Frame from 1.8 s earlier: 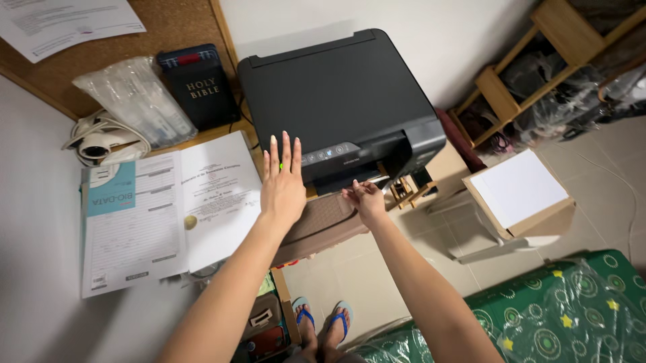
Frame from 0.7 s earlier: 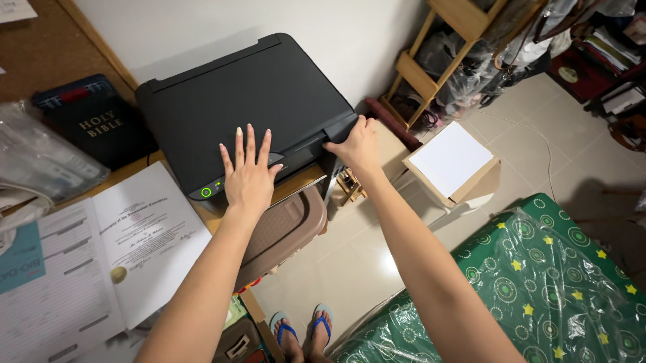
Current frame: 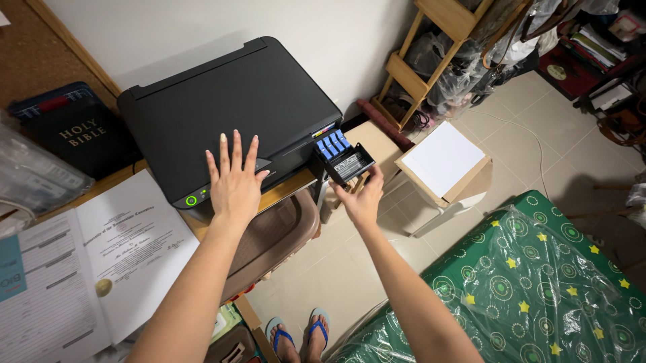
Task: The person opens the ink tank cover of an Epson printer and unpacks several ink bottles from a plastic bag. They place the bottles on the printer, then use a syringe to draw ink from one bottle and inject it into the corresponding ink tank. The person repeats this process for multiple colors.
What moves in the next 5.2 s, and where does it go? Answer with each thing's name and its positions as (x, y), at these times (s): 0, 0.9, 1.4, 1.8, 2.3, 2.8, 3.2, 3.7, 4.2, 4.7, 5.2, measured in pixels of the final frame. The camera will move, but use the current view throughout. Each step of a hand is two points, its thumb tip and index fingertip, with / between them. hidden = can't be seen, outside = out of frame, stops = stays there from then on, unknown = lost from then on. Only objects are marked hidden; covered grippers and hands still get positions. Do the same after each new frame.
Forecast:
black ink tank cover: (350, 165) (324, 135) (332, 122) (332, 122) (332, 122) (332, 122) (332, 122) (334, 142) (353, 159) (334, 162) (334, 162)
left hand: (268, 172)/(255, 138) (285, 196)/(292, 171) (315, 181)/(312, 160) (316, 187)/(316, 169) (319, 187)/(320, 171) (317, 187)/(321, 171) (315, 197)/(320, 176) (310, 165)/(295, 131) (307, 154)/(291, 116) (297, 151)/(280, 117) (32, 202)/(13, 173)
right hand: (333, 184)/(373, 165) (337, 152)/(339, 123) (346, 175)/(345, 151) (347, 175)/(339, 159) (349, 174)/(341, 159) (340, 176)/(330, 165) (330, 161)/(361, 134) (323, 161)/(354, 120) (333, 172)/(372, 132) (348, 170)/(365, 134) (98, 146)/(75, 114)

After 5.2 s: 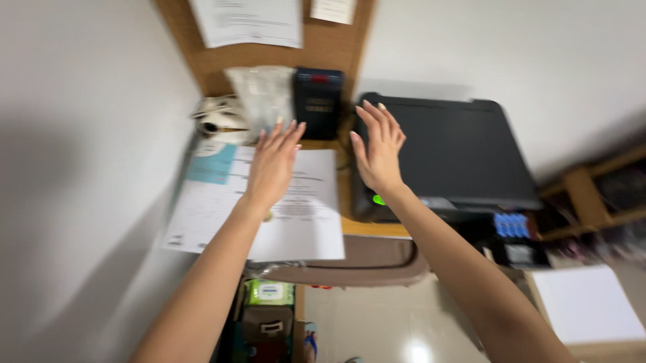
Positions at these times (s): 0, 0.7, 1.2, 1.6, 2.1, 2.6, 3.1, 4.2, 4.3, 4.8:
clear air-cushion plastic bag: (262, 99) (268, 112) (259, 71) (303, 82) (332, 175) (327, 174) (329, 146) (302, 110) (298, 111) (295, 101)
wrapped black ink bottle: hidden hidden hidden hidden hidden hidden hidden (479, 158) (487, 157) (457, 153)
left hand: (296, 146)/(300, 124) (203, 147)/(206, 133) (255, 112)/(223, 77) (295, 131)/(273, 95) (308, 155)/(303, 128) (304, 162)/(295, 128) (318, 183)/(305, 128) (312, 157)/(295, 143) (311, 158)/(295, 146) (309, 150)/(289, 135)
right hand: (353, 136)/(360, 110) (273, 88)/(292, 88) (293, 57)/(301, 54) (347, 75)/(346, 47) (360, 171)/(335, 163) (328, 159)/(304, 139) (324, 112)/(329, 110) (474, 123)/(483, 125) (484, 115)/(493, 116) (486, 120)/(491, 126)

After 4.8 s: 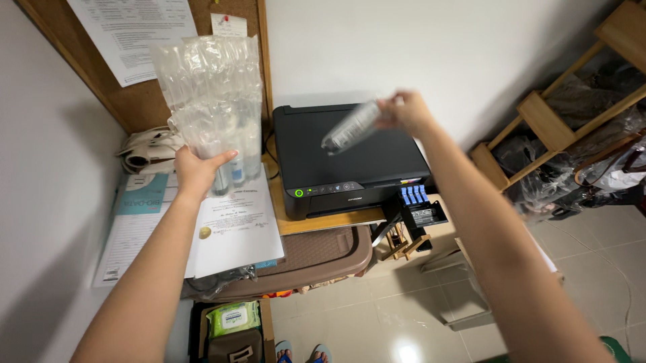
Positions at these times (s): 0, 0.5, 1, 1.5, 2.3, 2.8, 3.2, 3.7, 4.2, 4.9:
clear air-cushion plastic bag: (215, 113) (214, 106) (215, 107) (243, 119) (303, 129) (309, 134) (310, 133) (324, 132) (313, 133) (259, 83)
wrapped black ink bottle: (351, 128) (338, 131) (325, 141) (333, 158) stops
wrapped magenta ink bottle: hidden hidden hidden hidden hidden hidden hidden hidden (366, 44) (356, 138)
wrapped cyan ink bottle: (236, 164) (238, 162) (239, 165) (249, 168) (267, 173) (285, 172) (288, 169) (297, 170) (280, 171) (265, 142)
left hand: (234, 153)/(213, 144) (235, 151)/(216, 141) (236, 153)/(217, 145) (247, 162)/(229, 143) (285, 166)/(274, 127) (300, 153)/(293, 118) (308, 145)/(299, 115) (317, 150)/(313, 115) (295, 158)/(291, 133) (266, 129)/(255, 108)
right hand: (380, 100)/(385, 104) (348, 110)/(355, 111) (335, 169)/(333, 149) (241, 86)/(246, 54) (310, 110)/(294, 113) (299, 122)/(303, 98) (299, 121)/(294, 109) (321, 112)/(316, 104) outside (371, 151)/(366, 142)

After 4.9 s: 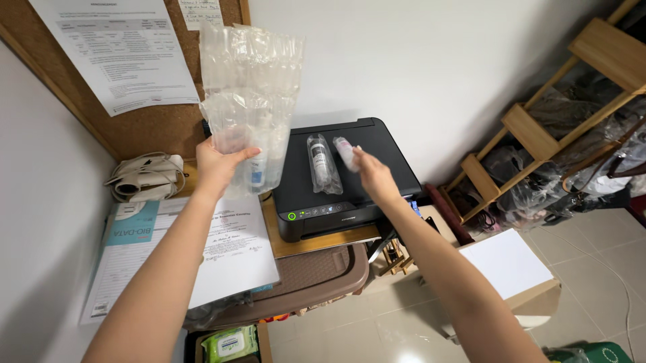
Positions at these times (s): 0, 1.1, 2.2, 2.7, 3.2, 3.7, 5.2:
clear air-cushion plastic bag: (249, 106) (299, 148) (312, 161) (310, 147) (316, 133) (269, 105) (276, 151)
wrapped magenta ink bottle: (347, 154) (345, 180) stops
wrapped cyan ink bottle: (257, 163) (264, 180) (271, 188) (302, 152) (321, 131) (384, 123) hidden
left hand: (257, 151)/(245, 131) (276, 143)/(275, 140) (295, 151)/(289, 143) (285, 134)/(285, 136) (282, 134)/(288, 130) (246, 116)/(247, 118) (255, 146)/(259, 142)
right hand: (362, 166)/(358, 158) (308, 137)/(300, 135) (313, 144)/(306, 143) (333, 100)/(336, 96) (356, 91)/(356, 88) (400, 118)/(406, 127) (304, 142)/(289, 133)

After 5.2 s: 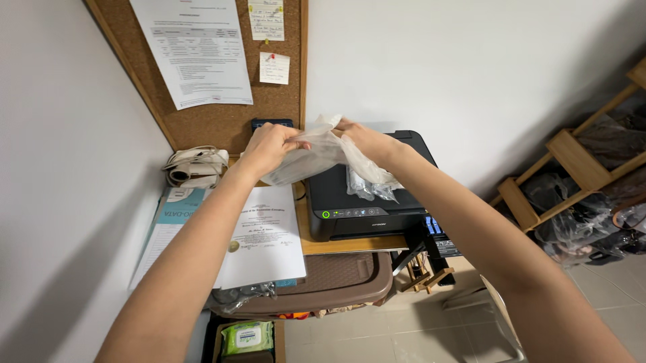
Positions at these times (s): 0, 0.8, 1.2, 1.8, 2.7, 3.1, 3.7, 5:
clear air-cushion plastic bag: (321, 153) (337, 160) (327, 170) (290, 164) (294, 131) (258, 123) (227, 141) (211, 158)
wrapped yellow ink bottle: hidden hidden hidden (336, 99) (430, 166) (415, 171) (427, 176) (427, 176)
slim white and black utility knife: hidden hidden hidden hidden hidden hidden (225, 157) (275, 115)
left hand: (303, 147)/(307, 144) (312, 145)/(304, 146) (309, 176)/(307, 156) (266, 176)/(260, 172) (302, 143)/(291, 137) (265, 140)/(249, 136) (224, 154)/(217, 153) (219, 167)/(199, 167)
right hand: (346, 149)/(333, 140) (336, 167)/(326, 154) (331, 165)/(323, 160) (372, 59)/(364, 65) (449, 175)/(450, 173) (430, 176)/(425, 167) (253, 152)/(250, 133) (308, 89)/(302, 96)

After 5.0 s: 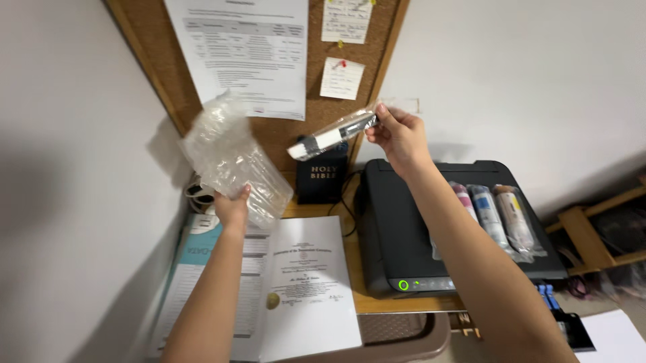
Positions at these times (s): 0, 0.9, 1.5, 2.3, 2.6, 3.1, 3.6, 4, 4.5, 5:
clear air-cushion plastic bag: (234, 161) (216, 182) stops
slim white and black utility knife: (333, 136) (398, 182) (493, 200) (621, 291) (628, 283) (620, 255) (587, 281) (587, 276) (632, 288) (586, 286)
narrow clear plastic sleeve: (348, 130) (407, 179) (499, 199) (628, 290) (633, 282) (594, 261) (504, 216) (500, 226) (574, 256) (535, 239)
left hand: (251, 186)/(226, 183) (362, 195)/(362, 186) (415, 199)/(412, 194) (626, 311)/(572, 295) (621, 303)/(580, 290) (594, 281)/(558, 271) (512, 215)/(502, 232) (511, 220)/(499, 236) (583, 295)/(561, 279) (553, 253)/(527, 254)
right hand: (382, 106)/(370, 114) (445, 166)/(434, 162) (544, 193)/(546, 187) outside outside outside/(644, 237) (608, 287)/(606, 280) (597, 276)/(592, 270) outside/(633, 274) (604, 280)/(598, 285)

